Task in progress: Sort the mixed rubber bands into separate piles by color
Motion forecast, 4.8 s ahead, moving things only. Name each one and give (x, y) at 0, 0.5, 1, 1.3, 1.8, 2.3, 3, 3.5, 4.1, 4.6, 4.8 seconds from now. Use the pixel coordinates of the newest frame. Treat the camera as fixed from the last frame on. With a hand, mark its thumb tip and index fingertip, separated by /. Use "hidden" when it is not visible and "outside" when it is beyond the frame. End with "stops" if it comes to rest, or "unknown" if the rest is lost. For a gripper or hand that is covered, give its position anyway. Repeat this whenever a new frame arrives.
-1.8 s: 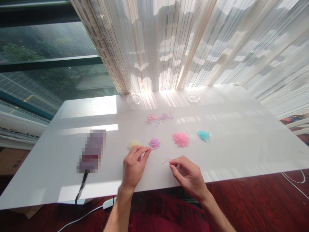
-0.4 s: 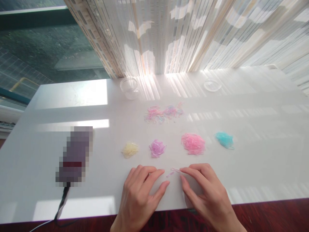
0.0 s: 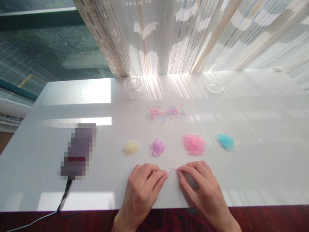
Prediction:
purple rubber band: (169, 172) (170, 172) (169, 174) (173, 176) (172, 179) (172, 181) (171, 180) (162, 175) (156, 154) (155, 150) hidden
left hand: (162, 173)/(166, 174) (162, 173)/(165, 172) (162, 175)/(165, 177) (167, 182)/(172, 178) (168, 182)/(171, 183) (168, 182)/(171, 184) (165, 180)/(168, 182) (157, 176)/(161, 177) (150, 157)/(154, 155) (149, 156)/(153, 149) (150, 161)/(153, 155)
right hand: (182, 172)/(179, 171) (176, 174)/(173, 172) (177, 175)/(173, 177) (179, 179)/(175, 181) (177, 181)/(173, 181) (179, 181)/(175, 184) (178, 181)/(175, 184) (185, 175)/(183, 179) (181, 170)/(177, 171) (179, 172)/(174, 168) (179, 173)/(175, 171)

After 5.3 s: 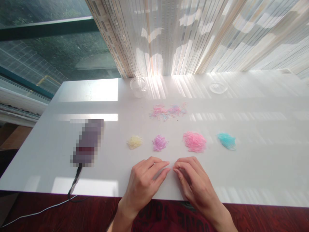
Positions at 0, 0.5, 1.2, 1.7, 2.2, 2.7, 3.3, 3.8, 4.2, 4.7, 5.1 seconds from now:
purple rubber band: (171, 166) (171, 166) (171, 167) (171, 167) (170, 167) (170, 167) (159, 150) (157, 149) (157, 148) hidden hidden
pink rubber band: hidden hidden hidden hidden hidden hidden hidden hidden hidden (174, 165) (196, 153)
left hand: (166, 168)/(169, 165) (165, 168)/(168, 168) (164, 168)/(168, 168) (164, 168)/(168, 168) (164, 167)/(167, 168) (163, 168)/(166, 168) (153, 154)/(156, 153) (151, 150)/(154, 149) (151, 150)/(154, 149) (164, 164)/(168, 165) (163, 164)/(166, 161)
right hand: (179, 169)/(174, 171) (177, 172)/(173, 169) (179, 170)/(175, 169) (179, 170)/(176, 169) (178, 170)/(176, 170) (178, 169)/(176, 171) (179, 169)/(175, 167) (179, 169)/(176, 167) (180, 169)/(176, 167) (179, 168)/(175, 167) (201, 158)/(198, 156)

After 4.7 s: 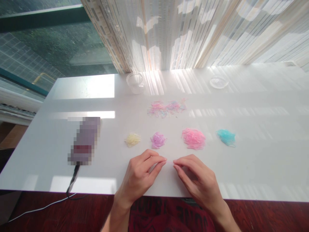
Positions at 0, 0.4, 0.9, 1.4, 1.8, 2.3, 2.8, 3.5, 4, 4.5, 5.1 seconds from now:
pink rubber band: (173, 162) (195, 149) (198, 145) (197, 146) (198, 145) hidden hidden hidden hidden hidden hidden
bunch of pink and purple rubber bands: (156, 106) (156, 106) (156, 106) (156, 106) (156, 106) (156, 106) (156, 106) (158, 101) (158, 99) (170, 119) (175, 169)
left hand: (162, 162)/(166, 162) (161, 161)/(165, 159) (161, 161)/(165, 160) (161, 160)/(165, 160) (161, 160)/(164, 160) (161, 163)/(165, 165) (153, 111)/(155, 100) (159, 102)/(159, 104) (159, 100)/(160, 102) (169, 122)/(172, 124) (174, 173)/(174, 173)
right hand: (178, 165)/(174, 164) (200, 155)/(197, 153) (205, 148)/(203, 147) (204, 148)/(201, 147) (205, 148)/(203, 146) (207, 152)/(204, 151) (207, 154)/(203, 156) (208, 155)/(203, 156) (208, 155)/(203, 156) (206, 155)/(202, 156) (204, 158)/(202, 161)

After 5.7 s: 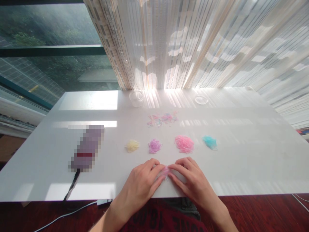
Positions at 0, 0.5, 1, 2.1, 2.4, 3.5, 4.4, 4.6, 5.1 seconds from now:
right hand: (172, 172)/(168, 168) (176, 171)/(172, 171) (176, 171)/(172, 171) (174, 173)/(172, 172) (177, 171)/(173, 171) (172, 170)/(170, 168) (171, 168)/(169, 167) stops

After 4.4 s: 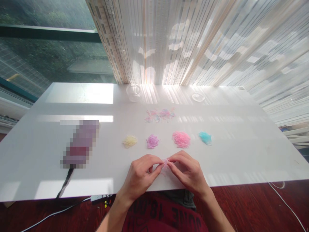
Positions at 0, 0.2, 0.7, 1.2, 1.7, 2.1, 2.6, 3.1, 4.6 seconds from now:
right hand: (169, 162)/(167, 162) (169, 162)/(167, 161) (170, 161)/(165, 161) (169, 162)/(165, 162) (170, 163)/(165, 164) (170, 162)/(166, 164) (170, 162)/(166, 163) (169, 162)/(167, 164) (192, 144)/(191, 145)

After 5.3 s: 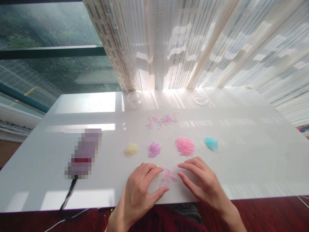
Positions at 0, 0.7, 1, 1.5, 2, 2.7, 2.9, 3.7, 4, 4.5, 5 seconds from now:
pink rubber band: hidden hidden hidden hidden hidden hidden hidden hidden (174, 177) (192, 154) (189, 152)
left hand: (166, 182)/(165, 172) (164, 173)/(166, 176) (162, 175)/(167, 175) (162, 178)/(167, 180) (165, 179)/(169, 178) (166, 178)/(170, 178) (165, 179)/(169, 179) (165, 178)/(169, 179) (165, 178)/(169, 179) (165, 176)/(168, 174) (164, 176)/(167, 175)
right hand: (182, 171)/(178, 168) (172, 181)/(168, 174) (172, 183)/(169, 178) (173, 182)/(172, 183) (176, 179)/(174, 175) (177, 179)/(173, 178) (176, 180)/(173, 178) (178, 179)/(174, 178) (179, 177)/(175, 179) (196, 157)/(194, 156) (195, 154)/(192, 154)

